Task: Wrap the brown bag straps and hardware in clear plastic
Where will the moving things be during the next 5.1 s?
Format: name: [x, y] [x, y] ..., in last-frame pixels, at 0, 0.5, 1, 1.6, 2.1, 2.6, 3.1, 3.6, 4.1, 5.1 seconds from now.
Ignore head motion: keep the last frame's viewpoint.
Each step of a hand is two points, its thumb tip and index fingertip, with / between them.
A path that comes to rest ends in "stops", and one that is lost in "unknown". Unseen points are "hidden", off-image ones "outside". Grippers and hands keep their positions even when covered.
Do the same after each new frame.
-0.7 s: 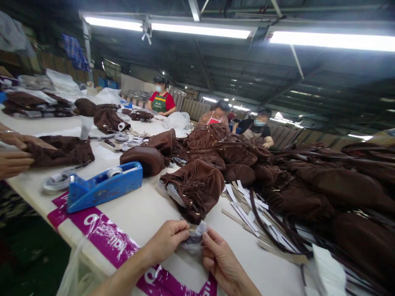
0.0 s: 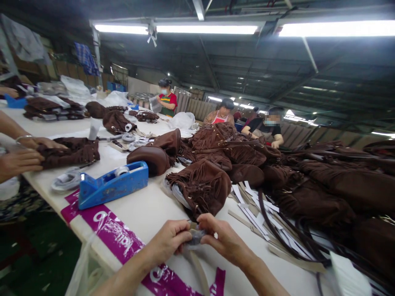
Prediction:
coiled strap in clear plastic: [195, 237] [198, 240] [200, 229] [198, 231] [197, 229] [197, 230] [198, 229] [198, 227] [196, 234] [200, 235]
beige and white paper strip: [197, 263] [212, 257] [212, 252] [199, 241] [199, 250] [202, 243] [197, 225] [199, 224] [198, 232] [201, 234]
left hand: [193, 236]/[189, 242] [195, 247]/[196, 248] [200, 230]/[193, 235] [198, 231]/[197, 224] [198, 228]/[192, 217] [198, 228]/[193, 232] [196, 234]/[199, 238] [197, 234]/[199, 235] [194, 235]/[196, 237] [200, 233]/[200, 242]
right hand: [204, 240]/[198, 229] [209, 240]/[202, 230] [229, 257]/[211, 239] [210, 261]/[195, 254] [207, 252]/[193, 242] [206, 243]/[196, 244] [201, 228]/[199, 233] [203, 223]/[203, 209] [204, 228]/[192, 226] [209, 232]/[200, 235]

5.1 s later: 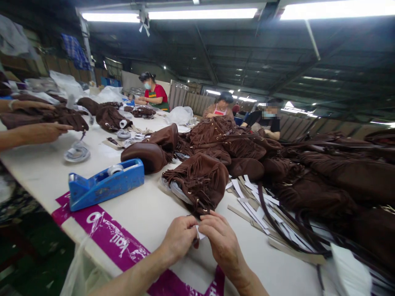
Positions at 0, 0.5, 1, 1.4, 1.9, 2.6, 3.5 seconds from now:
coiled strap in clear plastic: [197, 233] [202, 231] [205, 228] [204, 227] [205, 226] [204, 232] [213, 242]
beige and white paper strip: [199, 232] [202, 228] [204, 226] [204, 225] [206, 225] [206, 231] [213, 241]
right hand: [207, 230]/[198, 234] [206, 227]/[206, 230] [210, 232]/[210, 222] [209, 227]/[210, 232] [209, 228]/[201, 223] [214, 230]/[206, 236] [214, 246]/[217, 257]

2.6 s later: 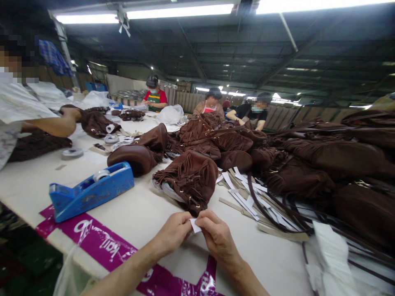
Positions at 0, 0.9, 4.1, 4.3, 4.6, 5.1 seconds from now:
coiled strap in clear plastic: [193, 226] [202, 234] hidden [223, 228] [221, 231] [216, 228]
beige and white paper strip: [195, 225] [201, 234] hidden [222, 227] [221, 232] [217, 230]
left hand: [194, 225]/[190, 232] [203, 229]/[195, 238] unknown
right hand: [202, 223]/[195, 229] [202, 238]/[207, 248] unknown

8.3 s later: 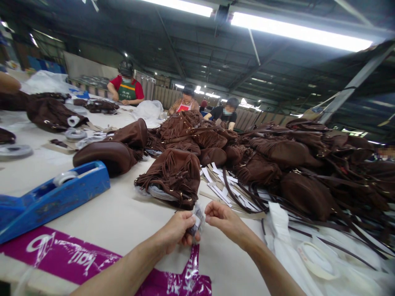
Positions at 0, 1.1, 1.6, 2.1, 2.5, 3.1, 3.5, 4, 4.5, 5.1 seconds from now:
coiled strap in clear plastic: [196, 220] [195, 221] [195, 220] [195, 220] [196, 221] [195, 224] [196, 225] [197, 226] [201, 230] [202, 233]
beige and white paper strip: [196, 220] [195, 220] [196, 220] [196, 220] [196, 219] [196, 222] [197, 223] [196, 221] [204, 223] [204, 229]
left hand: [201, 217]/[198, 225] [201, 214]/[197, 226] [200, 217]/[198, 225] [198, 219]/[199, 224] [197, 219]/[199, 224] [200, 220]/[198, 225] [202, 220]/[201, 230] [204, 227]/[194, 221] [194, 224]/[196, 223] [195, 236]/[195, 238]
right hand: [208, 220]/[207, 217] [220, 224]/[215, 227] [211, 221]/[207, 225] [212, 230]/[205, 230] [211, 224]/[210, 234] [217, 234]/[214, 238] [199, 221]/[204, 239] [199, 222]/[199, 228] [208, 225]/[207, 227] [207, 229]/[205, 234]

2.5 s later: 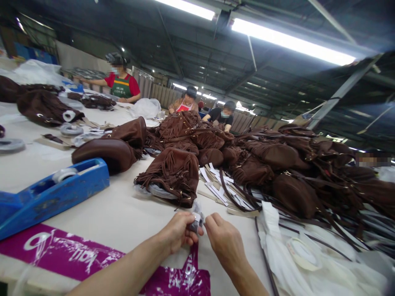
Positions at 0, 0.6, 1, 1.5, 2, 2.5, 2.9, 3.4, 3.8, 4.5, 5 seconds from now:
coiled strap in clear plastic: [196, 219] [195, 221] [197, 222] [197, 223] [201, 227] [203, 229] stops
beige and white paper strip: [196, 217] [196, 220] [197, 220] [196, 219] [204, 220] [204, 226] [203, 228] hidden hidden [202, 229] [204, 228]
left hand: [198, 216]/[199, 221] [200, 217]/[198, 223] [203, 218]/[201, 227] [205, 224]/[194, 218] [195, 222]/[197, 221] [196, 233]/[196, 235] [194, 226]/[190, 228] [198, 229]/[196, 233] [196, 229]/[198, 236] [184, 232]/[195, 225] [180, 219]/[188, 215]
right hand: [211, 222]/[209, 231] [217, 230]/[214, 235] [200, 219]/[204, 235] [200, 220]/[199, 226] [208, 222]/[206, 225] [208, 226]/[205, 231] [206, 228]/[205, 234] [201, 227]/[204, 239] [202, 229]/[200, 238] [206, 228]/[202, 235] [206, 227]/[203, 234]

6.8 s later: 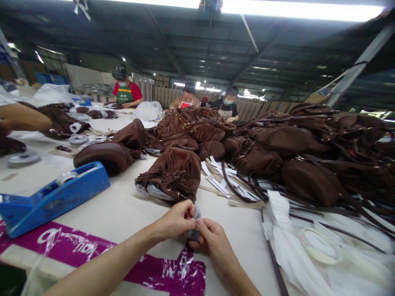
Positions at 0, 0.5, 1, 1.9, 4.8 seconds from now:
coiled strap in clear plastic: [194, 224] [192, 225] [191, 226] [214, 219] [212, 205]
brown fringed bag: [172, 175] [172, 175] [172, 175] [174, 178] [175, 184]
left hand: [197, 226]/[192, 217] [192, 233]/[190, 219] [184, 229]/[188, 225] [146, 197]/[157, 178] outside
right hand: [199, 218]/[196, 231] [196, 218]/[193, 232] [200, 213]/[190, 232] [190, 219]/[185, 216] unknown

